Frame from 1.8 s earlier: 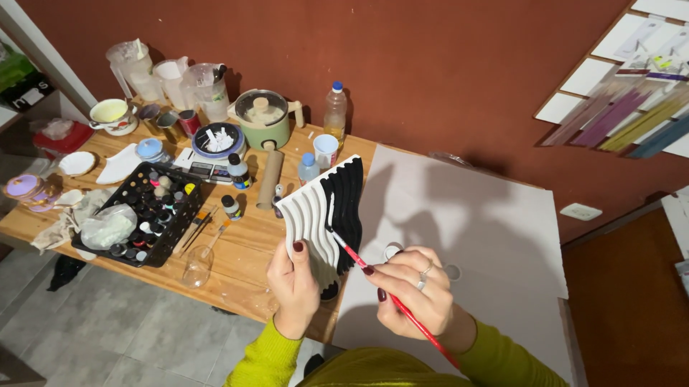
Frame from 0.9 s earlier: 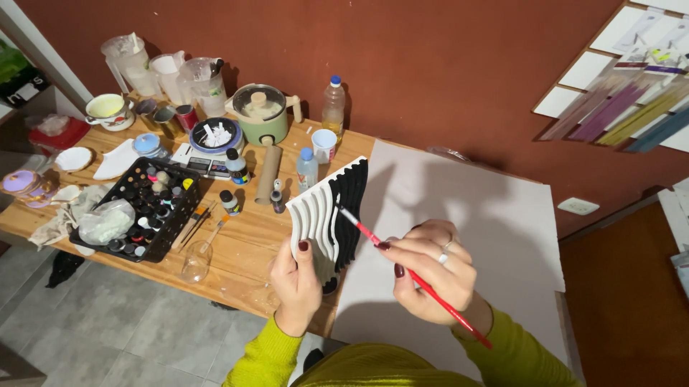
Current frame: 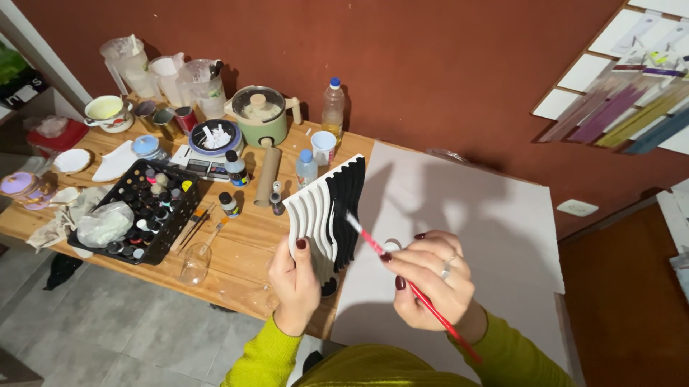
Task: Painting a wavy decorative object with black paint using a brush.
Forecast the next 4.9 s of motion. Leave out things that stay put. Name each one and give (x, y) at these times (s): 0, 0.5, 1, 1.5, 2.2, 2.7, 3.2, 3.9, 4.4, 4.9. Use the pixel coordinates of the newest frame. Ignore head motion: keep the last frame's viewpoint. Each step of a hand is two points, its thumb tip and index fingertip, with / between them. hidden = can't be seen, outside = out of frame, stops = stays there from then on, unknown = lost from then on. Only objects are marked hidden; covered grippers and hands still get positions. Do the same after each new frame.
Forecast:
red-handled paintbrush: (410, 285) (399, 276) (433, 262) (422, 271) (382, 286) (384, 294) (385, 298) (413, 282) (396, 282) (388, 292)
right hand: (405, 272)/(392, 259) (397, 269)/(384, 250) (424, 249)/(410, 245) (413, 255)/(402, 246) (380, 279)/(369, 262) (380, 288)/(370, 271) (381, 292)/(368, 278) (398, 271)/(394, 261) (381, 267)/(375, 260) (373, 276)/(368, 266)

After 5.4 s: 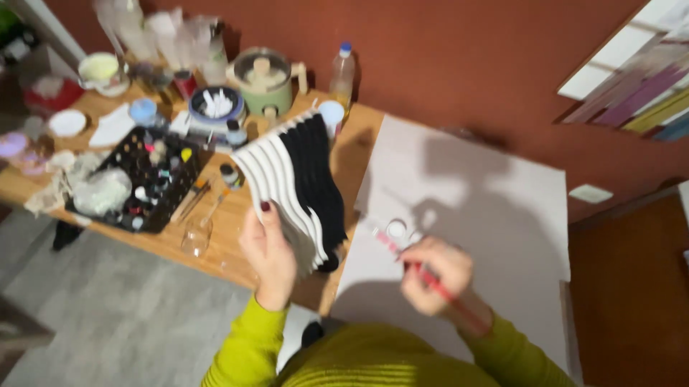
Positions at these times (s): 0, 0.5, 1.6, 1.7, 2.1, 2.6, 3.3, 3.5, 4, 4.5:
wavy black and white ribbed tray: (297, 191) (234, 201) (279, 188) (281, 188) stops
red-handled paintbrush: (430, 278) (343, 256) (343, 279) (351, 285) (334, 282) (335, 286) (344, 309) (343, 283) (344, 289) (367, 275)
left hand: (267, 208)/(281, 217) (205, 218)/(227, 221) (251, 197)/(268, 208) (251, 196)/(267, 210) (252, 191)/(268, 206) stops
right hand: (412, 262)/(405, 256) (337, 261)/(333, 257) (345, 273)/(327, 258) (348, 278)/(328, 261) (337, 282)/(320, 261) (333, 284)/(317, 264) (341, 298)/(326, 283) (344, 282)/(328, 262) (342, 287)/(328, 268) (359, 267)/(344, 256)

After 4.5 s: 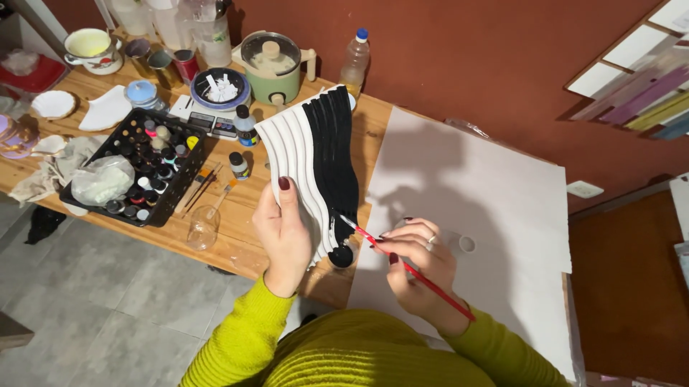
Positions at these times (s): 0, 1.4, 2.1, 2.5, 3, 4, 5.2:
wavy black and white ribbed tray: (313, 174) (311, 177) (307, 170) (299, 161) (293, 155) (301, 156) (304, 157)
red-handled paintbrush: (405, 267) (387, 282) (380, 297) (382, 300) (395, 302) (398, 290) (386, 291)
left hand: (285, 183)/(300, 194) (283, 186)/(299, 189) (276, 176)/(293, 181) (264, 166)/(284, 152) (257, 159)/(278, 142) (266, 162)/(285, 148) (271, 162)/(293, 166)
right hand: (395, 259)/(382, 248) (383, 281)/(373, 266) (376, 290)/(363, 273) (380, 292)/(366, 279) (392, 297)/(377, 285) (389, 281)/(373, 269) (379, 276)/(365, 257)

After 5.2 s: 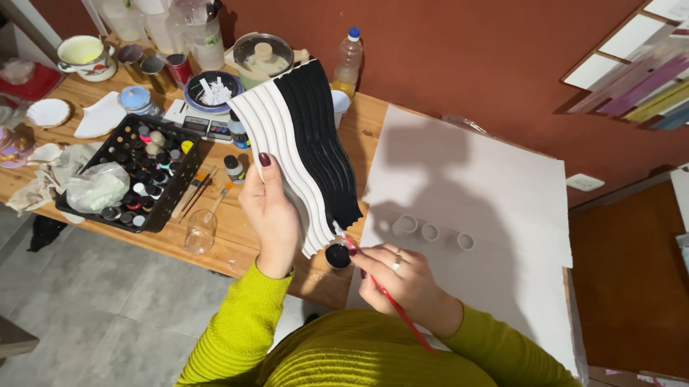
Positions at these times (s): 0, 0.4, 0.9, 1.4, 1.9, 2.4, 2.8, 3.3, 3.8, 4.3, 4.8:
wavy black and white ribbed tray: (297, 156) (298, 157) (298, 158) (303, 160) (308, 167) (311, 165) stops
red-handled paintbrush: (381, 287) (379, 290) (387, 302) (400, 302) (408, 302) (411, 306) (413, 298) (426, 289) (443, 287) (430, 281) (437, 283)
left hand: (264, 162)/(287, 165) (266, 161)/(288, 169) (265, 163)/(287, 163) (271, 164)/(290, 160) (274, 171)/(288, 155) (275, 169)/(288, 151) (274, 168)/(288, 153) (271, 166)/(281, 142) (273, 167)/(286, 141) (276, 165)/(289, 144) (278, 167)/(291, 146)
right hand: (374, 273)/(360, 254) (373, 278)/(357, 260) (378, 288)/(363, 275) (394, 289)/(379, 276) (398, 290)/(384, 280) (402, 292)/(390, 279) (405, 286)/(392, 275) (412, 277)/(399, 268) (427, 275)/(411, 265) (417, 263)/(401, 249) (423, 271)/(407, 259)

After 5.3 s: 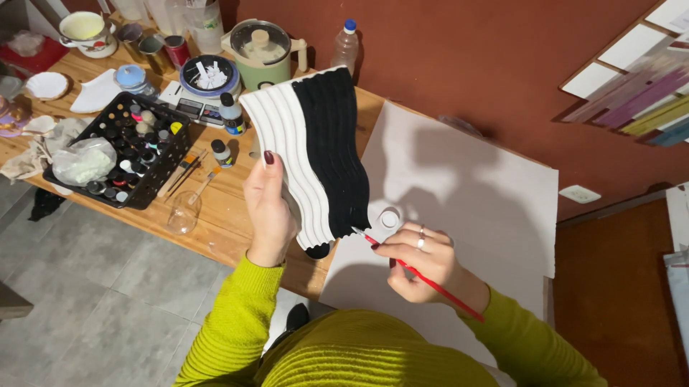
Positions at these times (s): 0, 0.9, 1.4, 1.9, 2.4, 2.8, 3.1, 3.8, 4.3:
wavy black and white ribbed tray: (308, 157) (314, 161) (334, 167) (335, 170) (330, 168) (331, 167) (338, 165) (338, 165) (295, 173)
red-handled paintbrush: (417, 273) (418, 272) (430, 235) (446, 196) (429, 215) (420, 261) (414, 255) (404, 247) (458, 231)
left hand: (270, 157)/(290, 140) (276, 161)/(298, 156) (298, 168)/(307, 184) (302, 170)/(315, 158) (294, 168)/(306, 182) (297, 171)/(306, 186) (310, 176)/(315, 182) (309, 177)/(315, 180) (253, 177)/(269, 162)
right hand: (400, 259)/(384, 250) (401, 258)/(385, 248) (410, 215)/(391, 199) (430, 182)/(414, 156) (423, 204)/(410, 184) (404, 229)/(392, 211) (399, 231)/(385, 215) (394, 224)/(385, 205) (446, 209)/(436, 197)

